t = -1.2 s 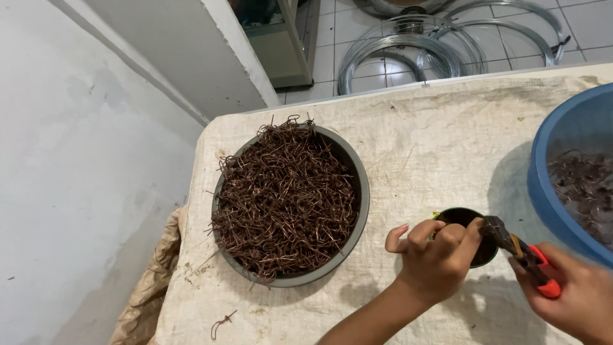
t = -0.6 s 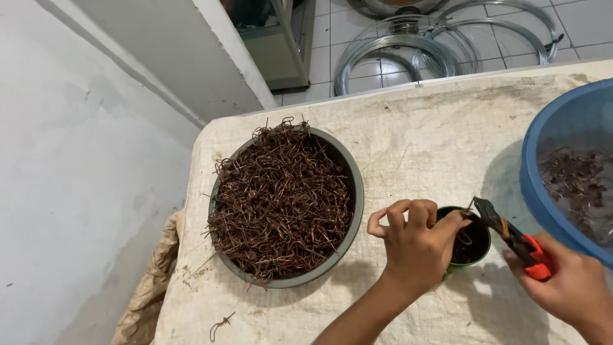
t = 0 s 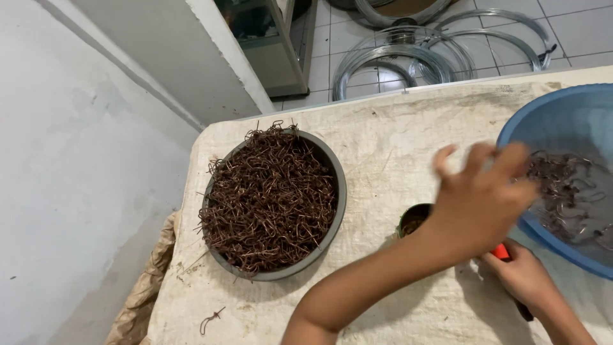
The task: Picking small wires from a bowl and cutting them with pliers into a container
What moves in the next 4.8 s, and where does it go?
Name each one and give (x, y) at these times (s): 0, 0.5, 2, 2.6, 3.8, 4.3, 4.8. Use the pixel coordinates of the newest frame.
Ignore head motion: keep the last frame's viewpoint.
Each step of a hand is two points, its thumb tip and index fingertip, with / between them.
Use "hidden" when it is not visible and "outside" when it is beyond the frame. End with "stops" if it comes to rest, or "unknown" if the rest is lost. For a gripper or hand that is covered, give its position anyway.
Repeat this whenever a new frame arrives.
red-handled cutting pliers: (501, 252) (496, 246) (490, 230) (483, 230) (489, 240) (487, 243) (486, 247)
small bent copper wire: hidden hidden hidden hidden hidden (420, 221) (414, 233)
left hand: (515, 200)/(515, 207) (487, 211)/(487, 200) (284, 173)/(288, 173) (312, 175)/(316, 168) (421, 220)/(418, 248) (414, 229)/(413, 244) (420, 248)/(414, 231)
right hand: (476, 250)/(482, 257) (474, 253)/(486, 263) (471, 253)/(484, 257) (467, 251)/(486, 261) (488, 269)/(518, 246) (488, 271)/(512, 251) (489, 269)/(505, 241)

